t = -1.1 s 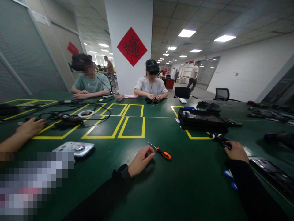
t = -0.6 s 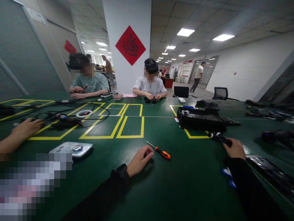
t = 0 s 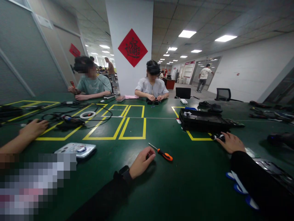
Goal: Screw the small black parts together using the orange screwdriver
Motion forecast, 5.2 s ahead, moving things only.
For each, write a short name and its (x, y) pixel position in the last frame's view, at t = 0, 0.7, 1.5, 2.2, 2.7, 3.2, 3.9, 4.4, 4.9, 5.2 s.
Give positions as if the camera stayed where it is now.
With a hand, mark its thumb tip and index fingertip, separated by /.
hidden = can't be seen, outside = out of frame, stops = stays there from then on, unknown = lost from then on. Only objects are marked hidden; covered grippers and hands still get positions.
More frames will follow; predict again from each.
orange and black screwdriver: (163, 154) (165, 161) (171, 192) (168, 179) (156, 155) (160, 146) (156, 148) (160, 146) stops
small black part: hidden hidden hidden (134, 141) (134, 141) (137, 141) (149, 152) (149, 146) (144, 143) (144, 143)
bunch of small black parts with white ends: (219, 138) (202, 140) (122, 140) (124, 138) stops
left hand: (155, 154)/(156, 156) (161, 161)/(167, 158) (163, 177)/(164, 182) (163, 173)/(170, 175) (153, 157)/(155, 152) (140, 145)/(140, 136) (152, 157)/(153, 148) (149, 145)/(151, 142) (146, 142)/(147, 137) (146, 143)/(146, 136)
right hand: (218, 139)/(223, 133) (202, 143)/(199, 136) (120, 145)/(120, 138) (129, 126)/(129, 123) (159, 160)/(155, 153) (163, 150)/(160, 147) (152, 156)/(154, 152) (157, 151)/(155, 152) unknown

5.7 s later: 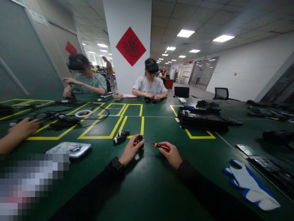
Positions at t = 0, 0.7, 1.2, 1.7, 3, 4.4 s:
left hand: (143, 141)/(143, 135) (142, 141)/(143, 139) (142, 141)/(142, 140) stops

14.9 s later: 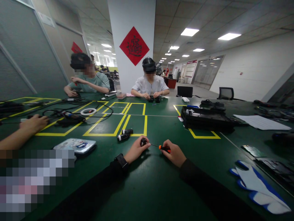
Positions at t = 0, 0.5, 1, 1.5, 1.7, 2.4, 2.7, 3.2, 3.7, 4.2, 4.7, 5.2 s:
right hand: (162, 151)/(163, 148) (162, 150)/(160, 146) (166, 143)/(164, 140) (164, 143)/(161, 147) (160, 150)/(157, 150) (161, 150)/(159, 148) stops

